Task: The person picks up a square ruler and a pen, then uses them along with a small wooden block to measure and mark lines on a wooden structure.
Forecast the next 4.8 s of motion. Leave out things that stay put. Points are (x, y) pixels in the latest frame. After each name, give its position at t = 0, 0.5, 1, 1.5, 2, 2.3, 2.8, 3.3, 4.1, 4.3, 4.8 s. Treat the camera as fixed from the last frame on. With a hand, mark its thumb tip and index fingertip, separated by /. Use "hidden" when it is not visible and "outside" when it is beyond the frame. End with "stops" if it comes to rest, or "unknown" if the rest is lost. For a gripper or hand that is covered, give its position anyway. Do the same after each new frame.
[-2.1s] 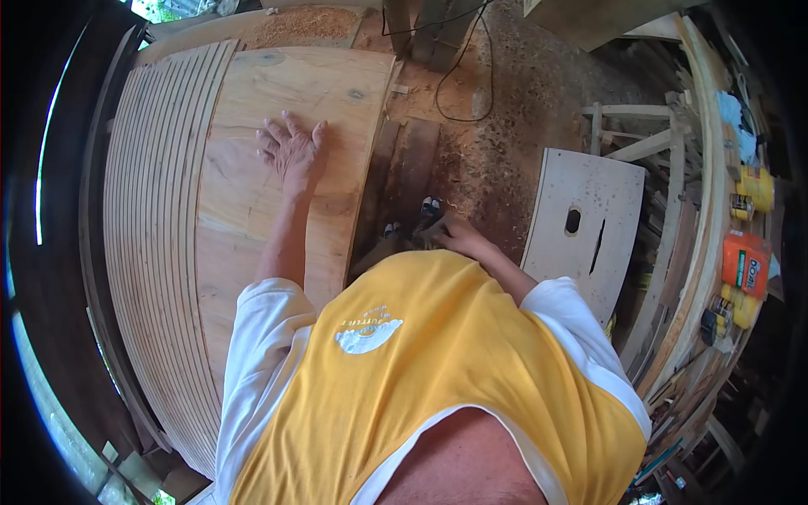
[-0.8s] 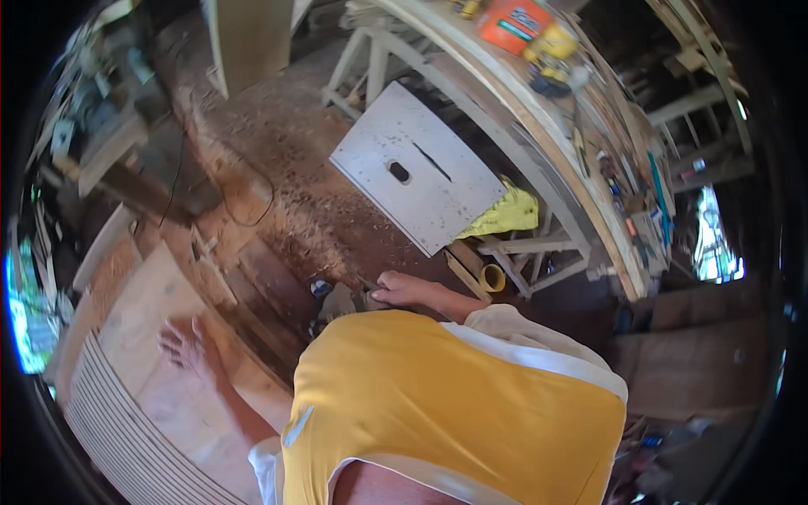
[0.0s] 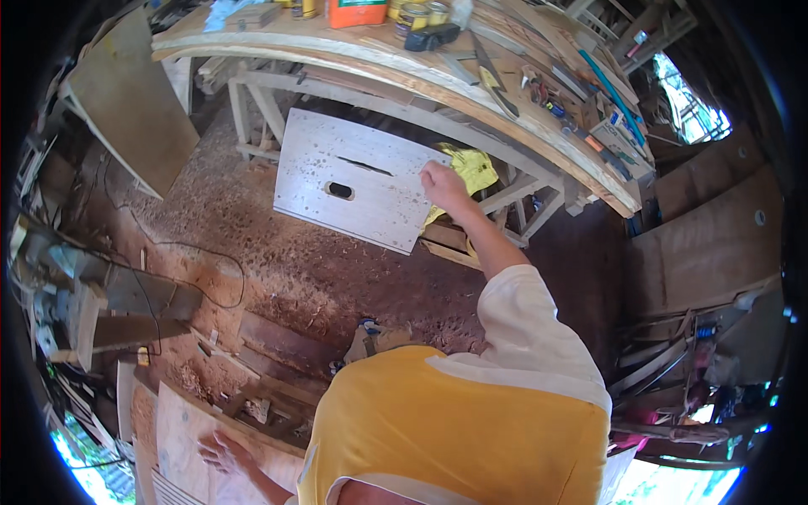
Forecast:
metal try square: (457, 61) (457, 61) (457, 61) (457, 61) (457, 61) (459, 60) (463, 59) (466, 58) (119, 358) (177, 453) (184, 446)
pen with black cap: hidden hidden hidden hidden (555, 64) hidden hidden hidden hidden (186, 422) (176, 404)
left hand: (216, 432)/(197, 442) (217, 437)/(200, 442) (221, 432)/(202, 440) (228, 442)/(208, 452) (242, 450)/(218, 456) (248, 442)/(228, 448) (246, 444)/(234, 462) (253, 438)/(239, 457) (254, 435)/(242, 453) (220, 459)/(216, 455) (172, 426)/(190, 456)
right hand: (421, 175)/(426, 175) (517, 125)/(518, 125) (565, 98)/(566, 96) (557, 102)/(556, 100) (549, 71)/(556, 65) (479, 56)/(487, 49) (471, 60)/(476, 62) (461, 49)/(468, 51) (159, 343)/(154, 334) (199, 434)/(181, 428) (188, 410)/(181, 419)

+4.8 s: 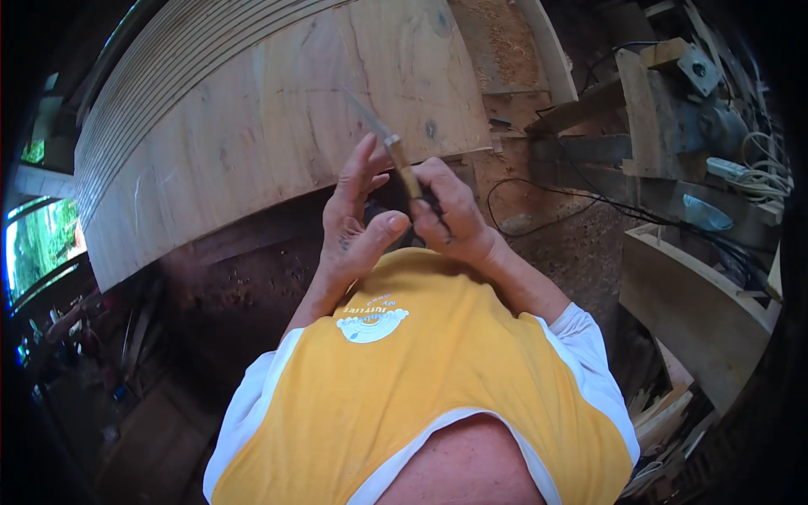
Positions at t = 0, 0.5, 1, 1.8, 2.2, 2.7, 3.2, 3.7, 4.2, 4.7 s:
metal try square: (389, 139) (477, 106) (470, 104) (251, 136) (234, 145) (240, 142) stops
pen with black cap: (432, 202) (529, 135) (520, 133) (487, 111) (503, 151) (312, 151) (333, 206) (307, 230) (286, 250) (269, 267)
left hand: (396, 215)/(368, 139) (353, 203)/(335, 181) (328, 209)/(313, 191) (281, 151)/(266, 146) (260, 155)/(249, 159) (271, 323)/(264, 329) (322, 473)/(325, 478) (338, 491)/(339, 498) (371, 484)/(382, 501) (372, 480)/(382, 503)
right hand: (410, 208)/(413, 184) (511, 135)/(504, 136) (494, 132)/(497, 138) (472, 108)/(476, 125) (487, 155)/(494, 174) (322, 163)/(336, 159) (347, 208)/(350, 200) (338, 195)/(343, 189) (304, 235)/(305, 228) (281, 266)/(277, 259)

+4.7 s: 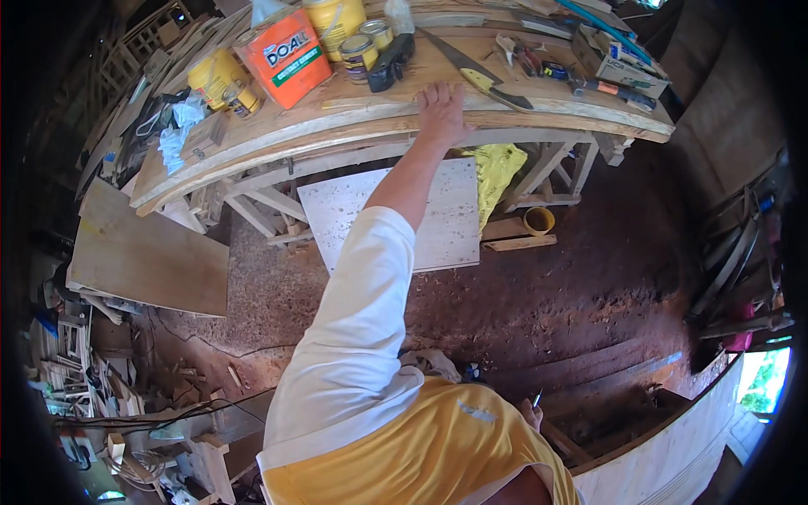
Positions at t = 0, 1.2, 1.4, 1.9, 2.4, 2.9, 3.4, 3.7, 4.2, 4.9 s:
pen with black cap: (537, 400) (497, 435) (463, 488) outside (306, 483) (319, 495) (243, 502) (218, 483) (219, 493) (204, 487)
small wooden strip: (423, 98) (522, 360) (493, 444) outside outside (363, 502) (281, 502) (250, 486) (245, 490) (235, 486)
left hand: (469, 127)/(455, 85) (522, 374)/(538, 380) (475, 468)/(479, 477) outside (362, 501)/outside (360, 504)/outside (284, 494)/(274, 500) (252, 481)/(244, 485) (244, 478)/(241, 486) (239, 477)/(231, 485)
right hand: (525, 397)/(525, 407) (489, 429)/(480, 432) (458, 480)/(455, 476) outside/(345, 504) (320, 484)/(320, 479) (332, 495)/(332, 488) outside/(265, 501) (240, 488)/(237, 482) (242, 495)/(234, 493) (224, 488)/(221, 485)

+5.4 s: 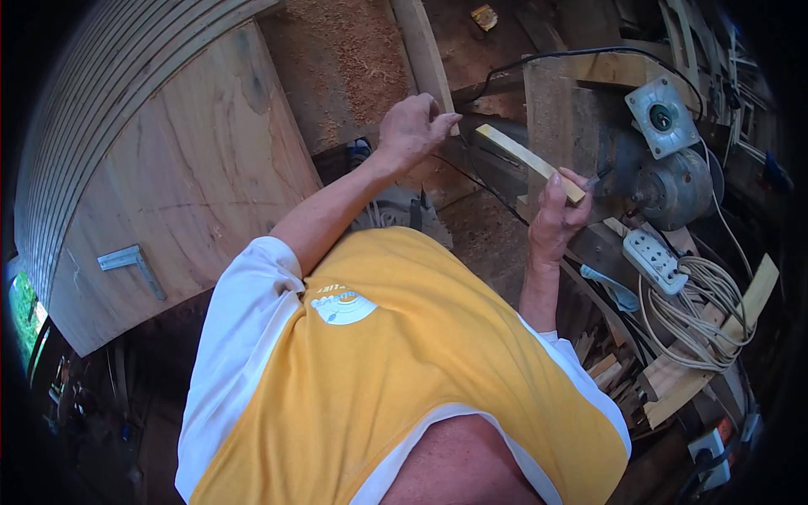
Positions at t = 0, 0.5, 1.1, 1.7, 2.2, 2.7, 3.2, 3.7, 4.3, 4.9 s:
pen with black cap: (598, 177) (599, 171) (507, 109) (413, 123) (424, 128) (415, 122) (411, 102) (333, 87) (297, 96) (294, 113)
small wooden strip: (532, 160) (531, 147) (411, 126) (342, 159) (347, 156) (341, 151) (335, 143) (308, 141) (293, 141) (295, 150)
left hand: (454, 119)/(437, 115) (436, 121)/(430, 119) (266, 164)/(262, 154) (324, 185)/(320, 156) (322, 179)/(325, 147) (318, 174)/(319, 143) (315, 164)/(315, 135) (308, 155)/(286, 133) (306, 157)/(279, 133) (308, 163)/(286, 140)
right hand: (557, 178)/(562, 173) (567, 165)/(567, 159) (466, 134)/(462, 118) (383, 158)/(383, 142) (396, 156)/(395, 141) (391, 151)/(390, 136) (382, 141)/(382, 122) (323, 136)/(318, 117) (296, 138)/(297, 115) (295, 151)/(296, 128)

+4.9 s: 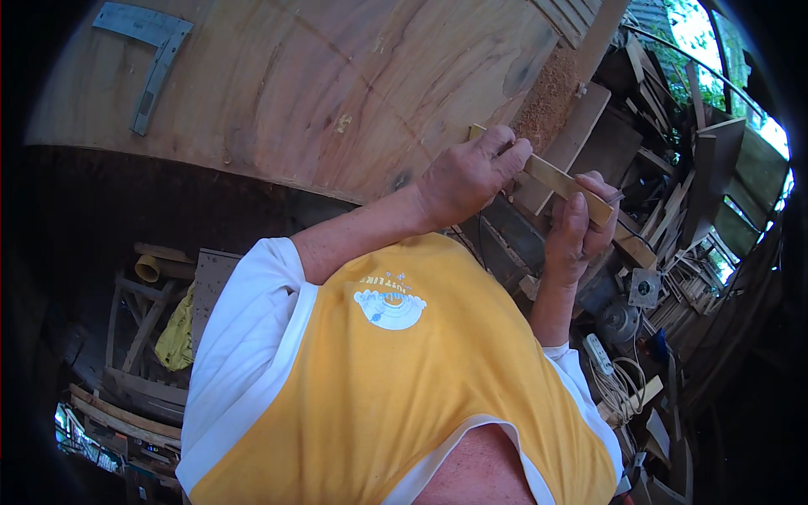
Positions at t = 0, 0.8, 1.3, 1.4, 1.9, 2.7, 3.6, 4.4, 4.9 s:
pen with black cap: (619, 196) (605, 200) (606, 172) (577, 164) (427, 229) (473, 224) (470, 216) (473, 199) (511, 211)
small wooden strip: (540, 169) (535, 183) (537, 163) (529, 165) (446, 201) (460, 199) (460, 184) (466, 168) (493, 192)
left hand: (503, 168)/(525, 147) (496, 175)/(518, 155) (500, 160)/(515, 137) (495, 160)/(504, 135) (459, 184)/(473, 163) (455, 187)/(476, 164) (447, 187)/(469, 168) (448, 178)/(477, 161) (476, 174)/(500, 160)
right hand: (579, 194)/(584, 179) (563, 199)/(567, 190) (565, 178)/(573, 170) (535, 172)/(548, 163) (433, 242)/(445, 217) (450, 230)/(447, 225) (458, 217)/(455, 234) (458, 212)/(459, 218) (490, 239)/(510, 214)

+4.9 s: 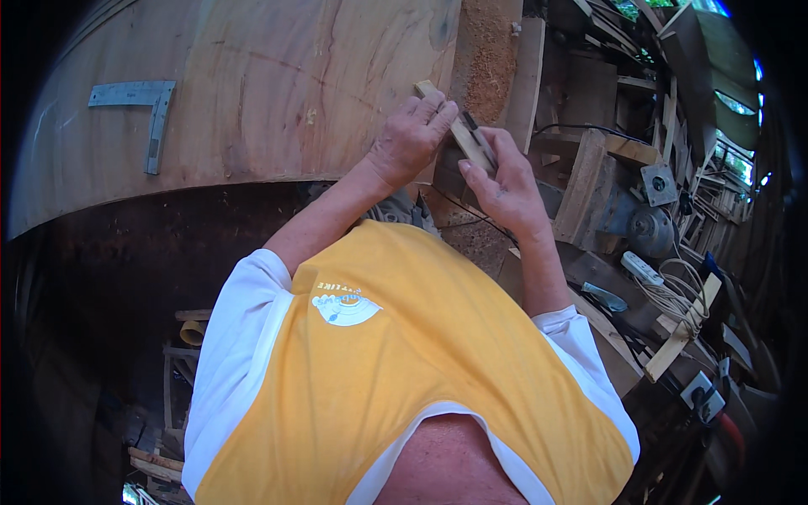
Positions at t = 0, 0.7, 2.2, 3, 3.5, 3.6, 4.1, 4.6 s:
pen with black cap: (477, 135) (506, 82) (418, 168) (425, 215) (436, 159) (454, 151) (450, 155) (446, 151)
small wooden strip: (457, 129) (478, 111) (433, 140) (370, 150) (369, 141) (375, 149) (379, 154) (376, 157)
left hand: (441, 124)/(454, 102) (455, 117)/(464, 99) (424, 144)/(440, 119) (371, 160)/(372, 153) (368, 149)/(376, 138) (378, 157)/(388, 146) (391, 170)/(399, 158) (385, 174)/(399, 157)
right hand: (467, 166)/(479, 140) (499, 121)/(507, 117) (427, 193)/(441, 179) (405, 221)/(400, 222) (439, 161)/(441, 159) (434, 158)/(436, 157) (435, 161)/(443, 166) (431, 163)/(444, 168)

